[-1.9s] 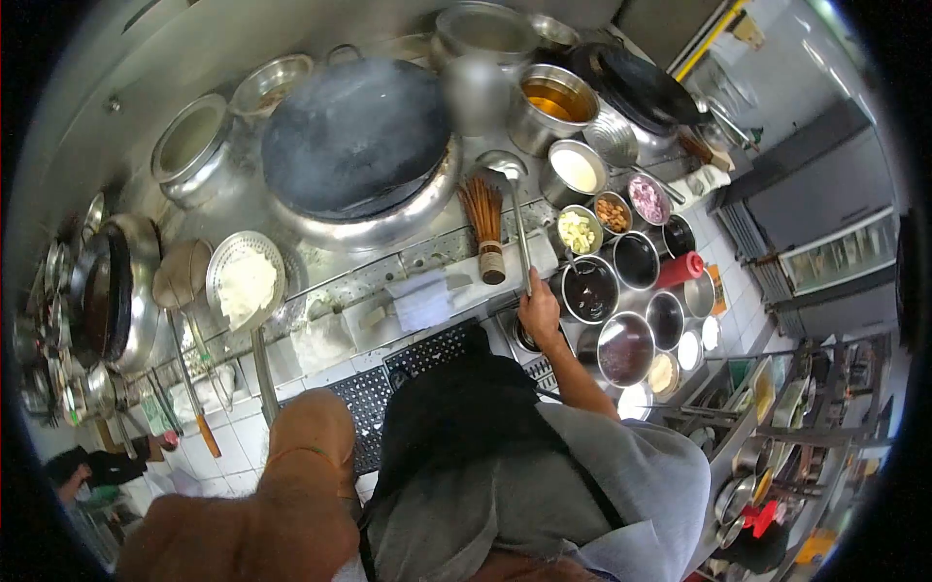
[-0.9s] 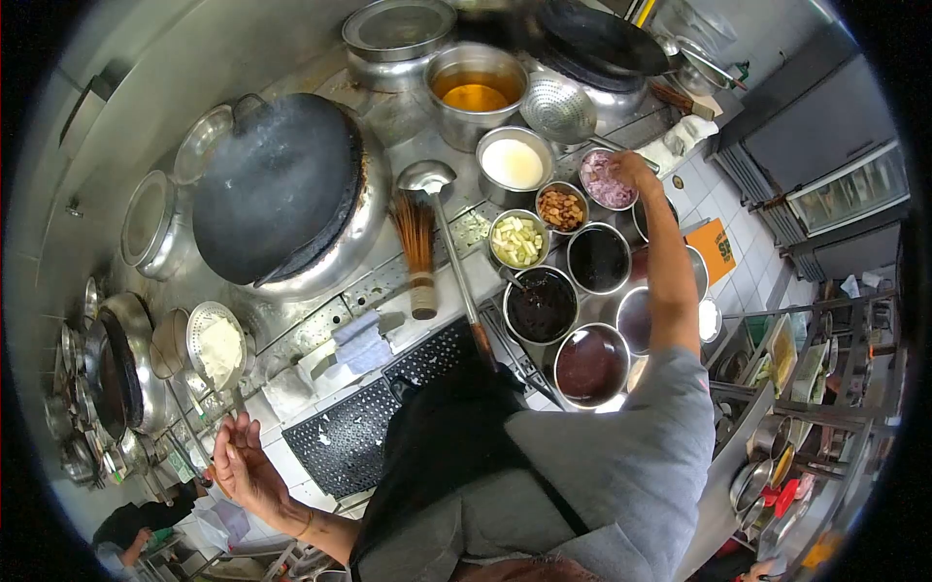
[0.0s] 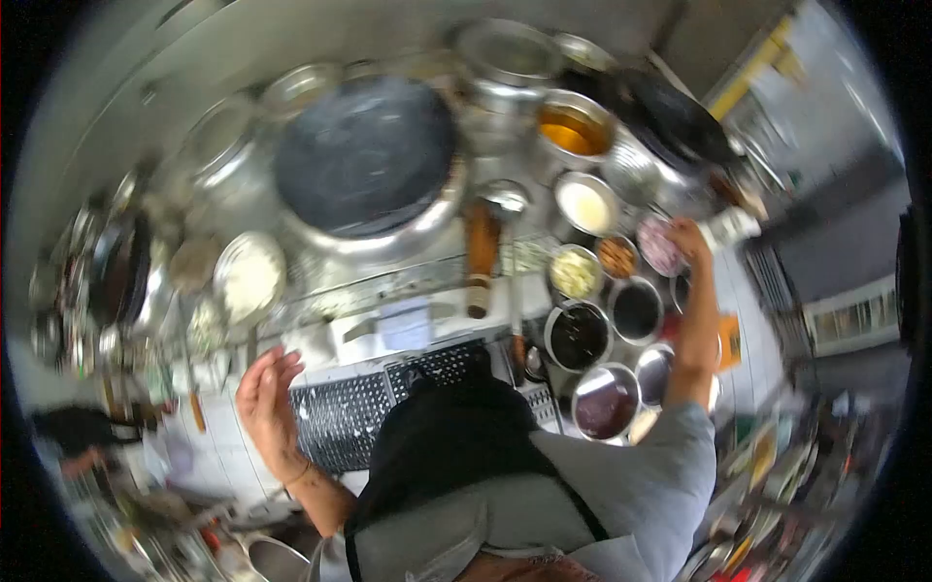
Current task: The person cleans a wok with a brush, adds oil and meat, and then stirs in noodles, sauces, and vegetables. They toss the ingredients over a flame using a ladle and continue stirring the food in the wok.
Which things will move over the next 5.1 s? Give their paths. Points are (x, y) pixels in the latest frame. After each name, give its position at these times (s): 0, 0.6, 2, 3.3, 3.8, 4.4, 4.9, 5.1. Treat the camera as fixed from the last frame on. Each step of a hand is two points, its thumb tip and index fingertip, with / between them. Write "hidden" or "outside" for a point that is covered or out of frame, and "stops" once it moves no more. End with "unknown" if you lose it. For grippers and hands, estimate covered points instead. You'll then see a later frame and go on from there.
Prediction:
long steel ladle: (514, 269) (514, 269) (514, 269) (514, 269) (514, 269) (512, 254) (429, 198) (416, 208)
handful of chopped red onion: (680, 231) (368, 175) (368, 175) (368, 175) (368, 175) (368, 175) hidden hidden
steel mixing bowl: hidden hidden outside outside (482, 456) (325, 157) (313, 132) (312, 139)
portion of sliced meat: hidden hidden outside (541, 581) (489, 399) (357, 157) (367, 165) (367, 165)
left hand: (265, 372)/(269, 353) (210, 435)/(208, 421) (418, 329)/(430, 317) (511, 548)/(510, 545) (436, 413)/(450, 403) (315, 151)/(316, 147) (304, 141)/(305, 136) (298, 146)/(299, 141)
right hand: (664, 232)/(667, 232) (417, 84)/(416, 79) (525, 422)/(527, 418) outside/(517, 580) (490, 475)/(506, 450) (495, 343)/(510, 325) (461, 307)/(469, 274) (448, 310)/(455, 278)

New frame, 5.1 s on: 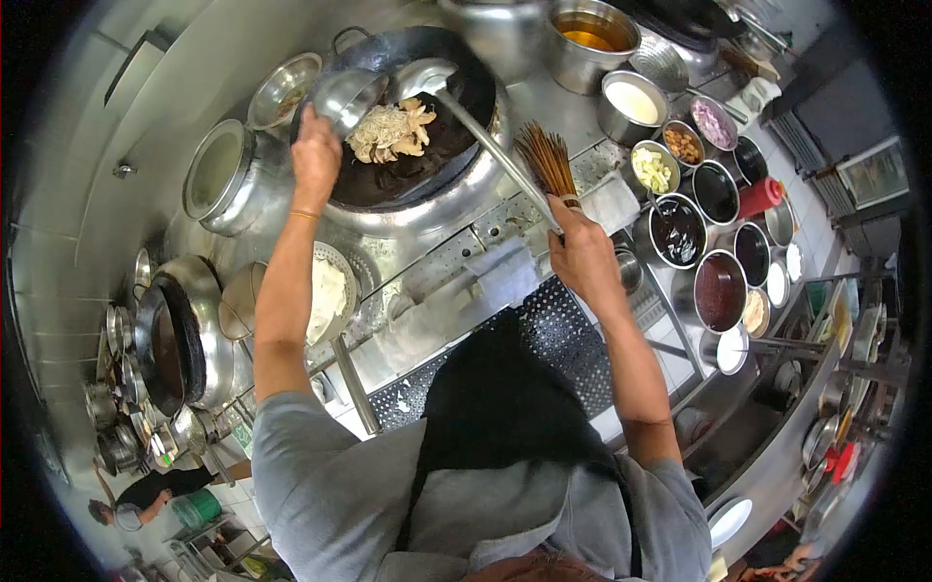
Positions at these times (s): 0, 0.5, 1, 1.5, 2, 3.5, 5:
long steel ladle: (484, 143) (598, 222) (601, 229) stops
steel mixing bowl: (347, 100) (538, 117) (677, 449) (643, 554) outside stops
plastic basket of garlic cloves: outside outside outside outside outside (548, 468) (552, 518)
small steel bowl of garlic: hidden hidden (556, 542) (556, 542) (556, 542) (556, 542) (541, 527)
left hand: (320, 127)/(318, 122) (421, 128)/(418, 115) (636, 401)/(637, 399) (605, 514)/(603, 511) (574, 527)/(570, 524) (538, 439)/(540, 438) (555, 506)/(564, 506)
right hand: (561, 238)/(559, 201) (610, 307)/(618, 285) (636, 448)/(630, 446) (620, 556)/(621, 554) outside (527, 487)/(523, 474) (515, 522)/(518, 520)

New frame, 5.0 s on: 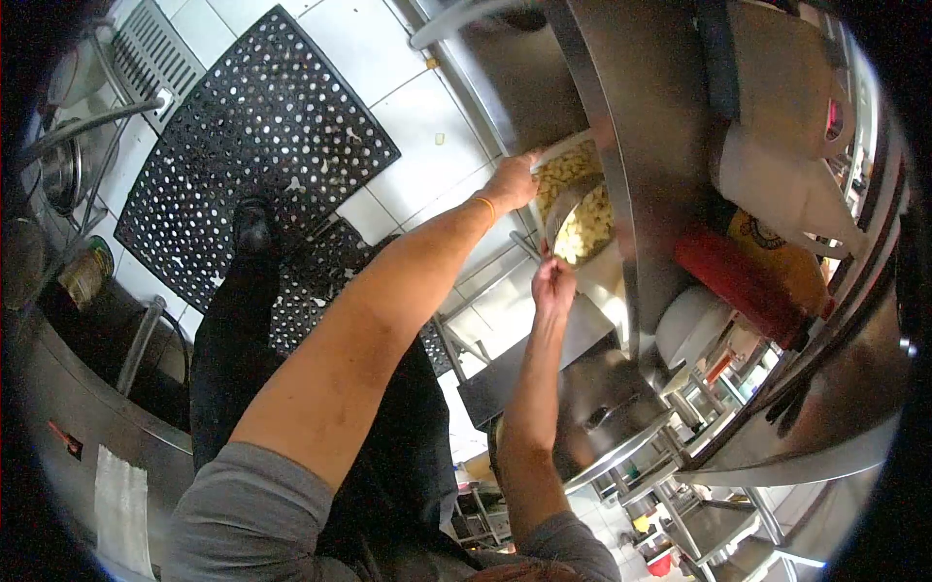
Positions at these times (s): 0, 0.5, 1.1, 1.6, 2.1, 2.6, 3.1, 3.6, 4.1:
plastic basket of garlic cloves: (568, 182) (575, 214) stops
left hand: (533, 183)/(542, 154) (247, 288)/(246, 268) (294, 455)/(294, 448) (209, 480)/(206, 466) (163, 492)/(158, 474) (183, 485)/(183, 472) (193, 468)/(191, 455) (181, 485)/(186, 472) (161, 438)/(166, 423)
right hand: (557, 255)/(556, 245) (561, 257)/(535, 248) (490, 358)/(489, 338) (204, 372)/(201, 301) unknown

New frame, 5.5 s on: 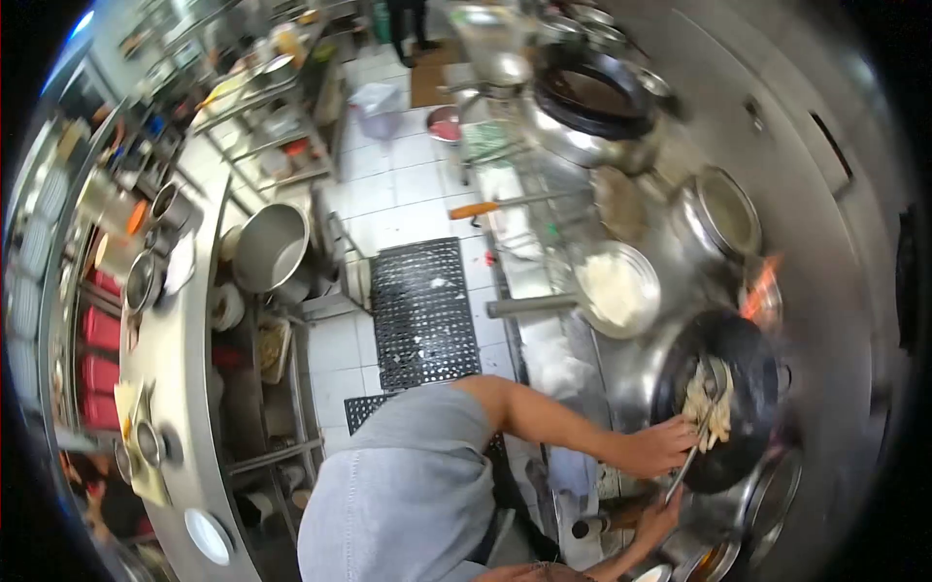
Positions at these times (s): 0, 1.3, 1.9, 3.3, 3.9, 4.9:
long steel ladle: (696, 436) (691, 485) (679, 484) (706, 451) (688, 474) (697, 476)
large black wok: (717, 400) (687, 413) (704, 411) (698, 415) (710, 408) (714, 407)
portion of sliced meat: (709, 403) (752, 399) hidden (735, 405) (726, 393) (718, 397)
left hand: (654, 479)/(656, 469) (643, 466)/(628, 455) (647, 467)/(642, 455) (641, 462)/(627, 452) (660, 459)/(648, 452) (682, 447)/(669, 438)
right hand: (662, 500)/(681, 488) (656, 547)/(678, 537) (653, 530)/(673, 520) (667, 505)/(687, 496) (645, 533)/(665, 526) (659, 523)/(679, 514)

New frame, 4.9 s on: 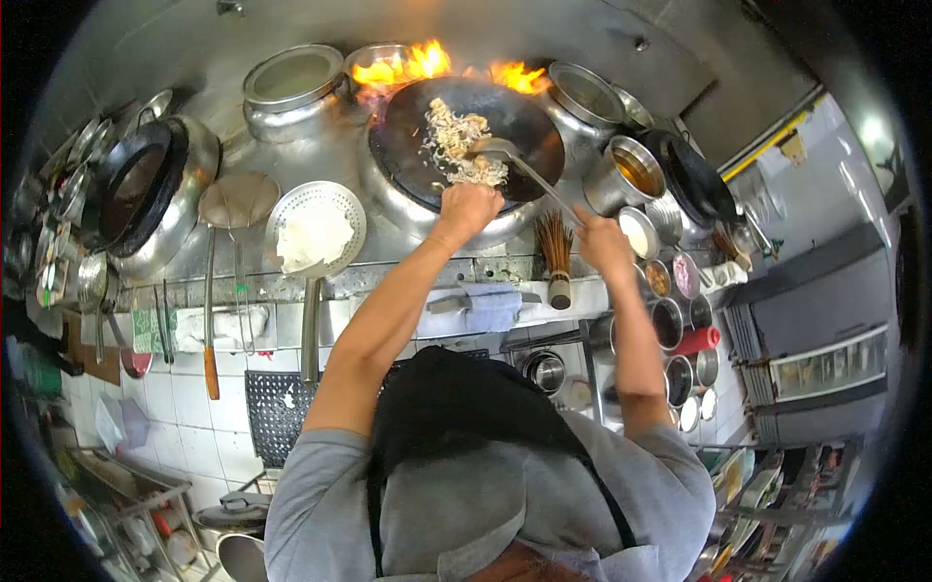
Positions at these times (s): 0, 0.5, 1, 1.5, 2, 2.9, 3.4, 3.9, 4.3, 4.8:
long steel ladle: (539, 178) (554, 216) (546, 203) (571, 154) (522, 194) (630, 96) (637, 91) (642, 99) (555, 129) (563, 160)
large black wok: (473, 145) (471, 168) (470, 171) (464, 147) stops
portion of sliced meat: (463, 143) (463, 167) (465, 148) (458, 144) (438, 171) (442, 170) (444, 171) (446, 168) (456, 162) (466, 158)
left hand: (502, 198)/(487, 210) (510, 212)/(494, 222) (495, 227)/(479, 238) (488, 213)/(474, 226) (499, 193)/(484, 204) (498, 198)/(488, 211) stops
right hand: (578, 234)/(575, 210) (612, 269)/(607, 241) (605, 252)/(598, 227) (612, 234)/(615, 209) (543, 268)/(546, 249) (622, 105)/(619, 110) (639, 96)/(638, 98) (651, 107)/(646, 109) (609, 151)/(586, 154) (582, 194)/(583, 198)

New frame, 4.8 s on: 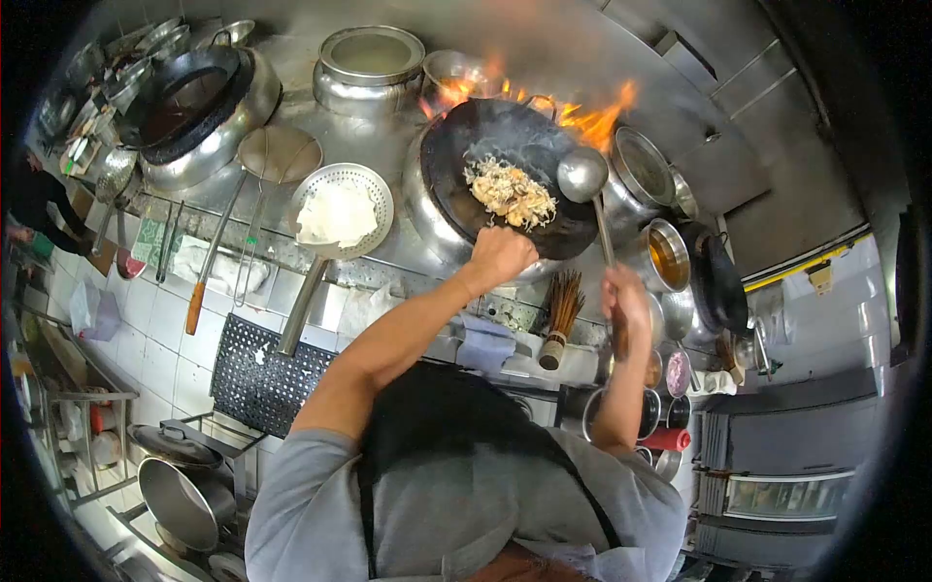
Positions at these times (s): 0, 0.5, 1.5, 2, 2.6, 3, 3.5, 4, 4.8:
long steel ladle: (601, 230) (586, 245) (557, 225) (578, 219) (592, 214) (594, 218) (563, 197) (572, 185) (566, 223)
perforated steel strainer: (341, 211) (341, 211) (345, 215) (441, 133) (512, 150) (516, 131) (513, 115) (506, 114) (352, 87)
heap of white noodles: (336, 215) (336, 215) (337, 221) (427, 134) (513, 164) (515, 179) stops
left hand: (531, 249)/(516, 257) (528, 239)/(515, 247) (337, 318)/(345, 314) (422, 269)/(417, 262) (496, 223)/(487, 225) (481, 218)/(473, 215) (470, 203)/(459, 188) (462, 203)/(452, 184) (343, 240)/(342, 231)
right hand: (608, 268)/(608, 272) (567, 301)/(569, 289) (569, 293)/(577, 272) (577, 300)/(590, 277) (581, 272)/(594, 253) (580, 278)/(594, 259) (567, 266)/(577, 242) (571, 261)/(580, 238) (552, 300)/(566, 282)

